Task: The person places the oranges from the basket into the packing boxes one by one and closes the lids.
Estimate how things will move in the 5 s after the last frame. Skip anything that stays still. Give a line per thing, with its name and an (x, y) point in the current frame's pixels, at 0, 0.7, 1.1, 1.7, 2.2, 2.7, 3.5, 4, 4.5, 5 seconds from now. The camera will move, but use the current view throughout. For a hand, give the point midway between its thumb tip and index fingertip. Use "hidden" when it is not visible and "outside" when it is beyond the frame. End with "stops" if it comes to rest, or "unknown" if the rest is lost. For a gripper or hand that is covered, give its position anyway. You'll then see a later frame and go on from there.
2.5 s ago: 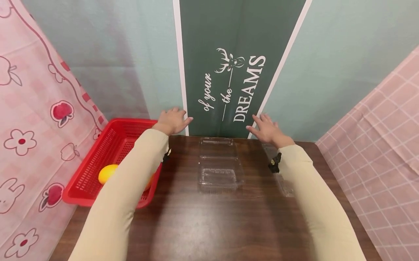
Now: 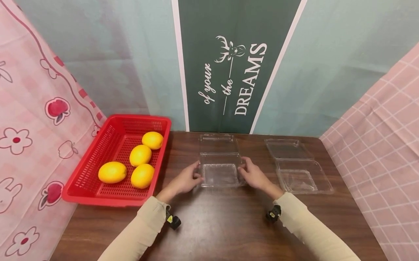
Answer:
left hand: (204, 172) (203, 174) (201, 176) (199, 176) (199, 177) (200, 175) (192, 168) (176, 156) (158, 148) (143, 139)

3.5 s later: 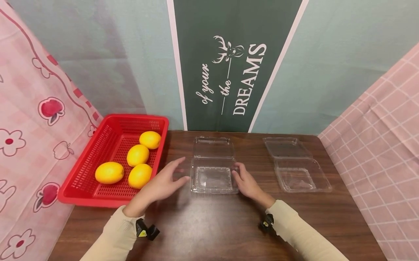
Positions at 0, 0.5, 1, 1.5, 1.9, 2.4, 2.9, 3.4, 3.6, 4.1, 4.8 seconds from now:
left hand: (189, 169) (173, 159) (154, 151) (139, 141) (136, 136) (135, 132) (138, 128) (143, 129) (145, 131) (151, 135) (155, 137)

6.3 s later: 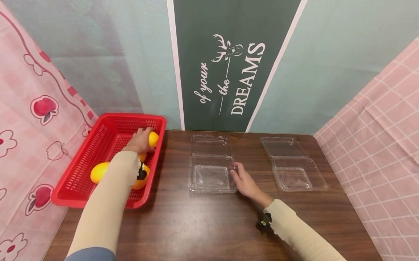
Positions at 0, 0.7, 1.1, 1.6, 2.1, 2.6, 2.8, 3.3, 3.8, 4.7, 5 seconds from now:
yellow-orange fruit: (152, 139) (152, 139) (152, 136) (150, 128) (146, 126) (144, 126) (143, 126) (146, 127) (150, 128) (163, 136) (170, 141)
left hand: (156, 140) (155, 140) (153, 137) (151, 129) (148, 128) (147, 127) (147, 128) (151, 125) (156, 124) (171, 131) (178, 137)

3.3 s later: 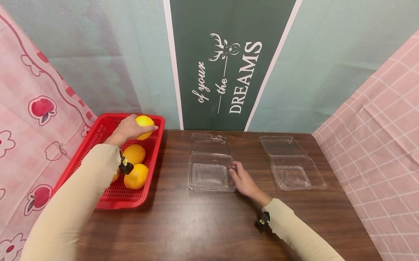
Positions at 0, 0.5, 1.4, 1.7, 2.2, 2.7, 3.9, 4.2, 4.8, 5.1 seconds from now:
yellow-orange fruit: (144, 127) (148, 127) (161, 135) (169, 140) (179, 144) (182, 146) (203, 164) (206, 165) (211, 168) (213, 169)
left hand: (149, 124) (155, 124) (169, 131) (177, 136) (188, 141) (192, 142) (213, 159) (216, 160) (219, 162) (220, 163)

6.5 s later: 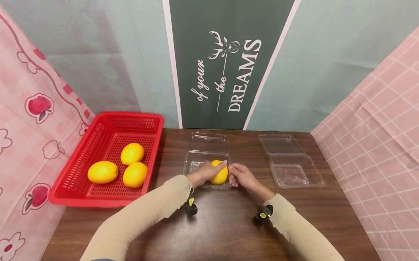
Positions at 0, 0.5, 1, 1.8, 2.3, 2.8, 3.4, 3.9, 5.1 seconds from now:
left hand: (223, 166) (224, 165) (222, 163) (212, 151) (206, 142) (202, 134) (199, 130) (184, 121) (143, 108)

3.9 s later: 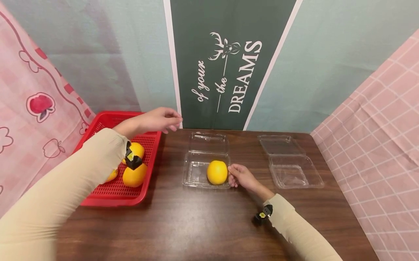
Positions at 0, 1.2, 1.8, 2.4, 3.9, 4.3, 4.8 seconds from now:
left hand: (184, 121) (144, 108) (138, 129) (133, 151) (140, 149) stops

